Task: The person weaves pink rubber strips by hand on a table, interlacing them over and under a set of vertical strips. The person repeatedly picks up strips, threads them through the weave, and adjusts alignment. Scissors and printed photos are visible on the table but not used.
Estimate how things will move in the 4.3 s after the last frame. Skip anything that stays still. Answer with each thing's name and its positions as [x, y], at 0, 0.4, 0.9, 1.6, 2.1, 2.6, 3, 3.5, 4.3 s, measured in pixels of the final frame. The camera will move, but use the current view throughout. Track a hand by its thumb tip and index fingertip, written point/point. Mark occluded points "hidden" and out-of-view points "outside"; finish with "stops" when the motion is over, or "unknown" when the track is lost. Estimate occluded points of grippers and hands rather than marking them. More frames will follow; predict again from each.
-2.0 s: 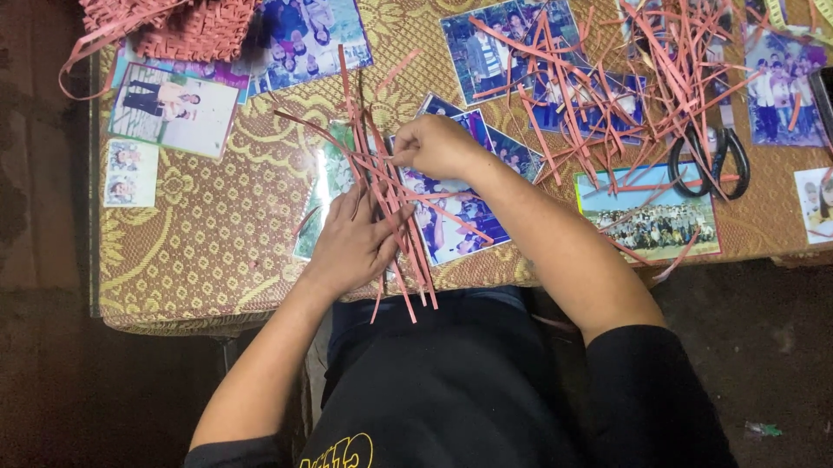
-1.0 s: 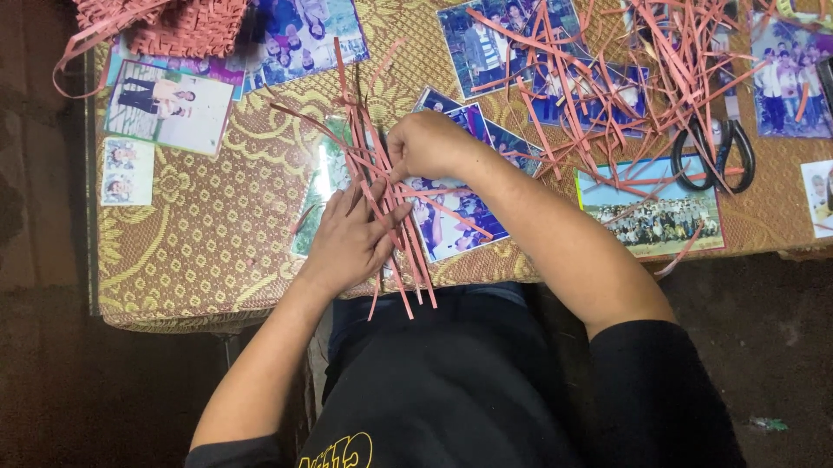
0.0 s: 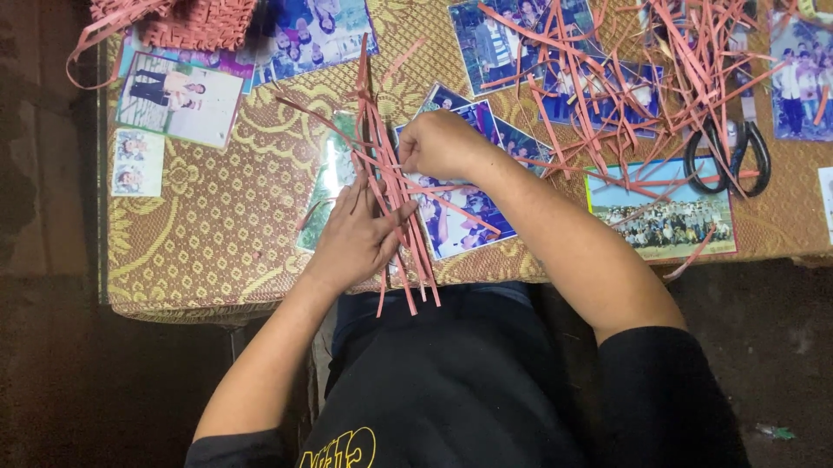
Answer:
right hand: [406, 169]/[403, 166] [404, 170]/[403, 169] [411, 175]/[409, 176] [410, 171]/[412, 168] [408, 167]/[410, 167] [426, 183]/[428, 173] [421, 170]/[419, 168] [415, 167]/[415, 164] [423, 171]/[418, 169]

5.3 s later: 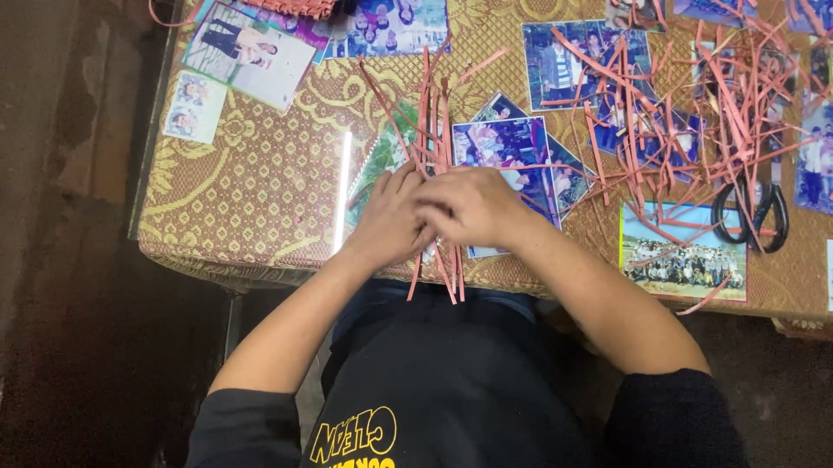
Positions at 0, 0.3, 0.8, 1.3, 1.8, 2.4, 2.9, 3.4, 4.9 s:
left hand: [442, 223]/[434, 202] [447, 223]/[447, 205] [447, 223]/[438, 210] [444, 224]/[445, 206] [447, 225]/[446, 208] [450, 222]/[453, 203] [435, 210]/[428, 170] [430, 213]/[428, 187] [435, 211]/[439, 188]
right hand: [423, 205]/[416, 206] [441, 179]/[440, 177] [430, 164]/[434, 171] [443, 175]/[445, 175] [424, 167]/[424, 164] [441, 172]/[436, 167] [439, 174]/[434, 177] [434, 171]/[435, 171] [434, 156]/[441, 157]

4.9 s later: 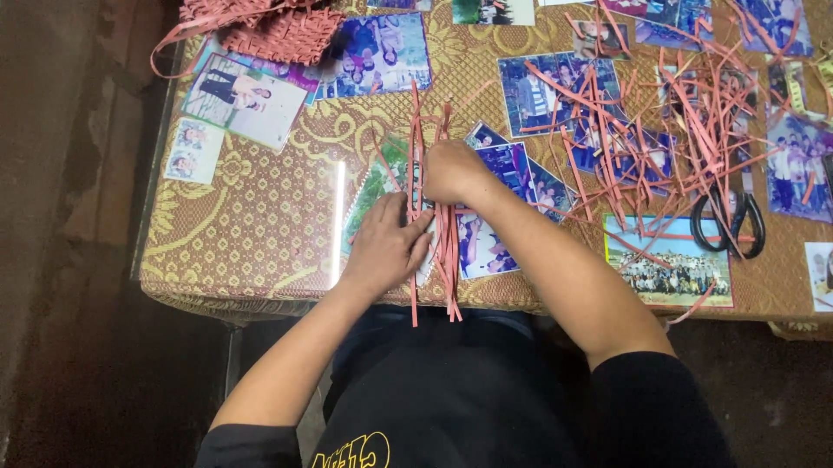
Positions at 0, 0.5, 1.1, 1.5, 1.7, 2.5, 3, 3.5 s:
left hand: [430, 236]/[432, 214] [433, 236]/[433, 212] [431, 236]/[431, 214] [432, 235]/[432, 213] [431, 236]/[432, 213] [432, 237]/[430, 217] [427, 236]/[419, 214] [419, 236]/[415, 223]

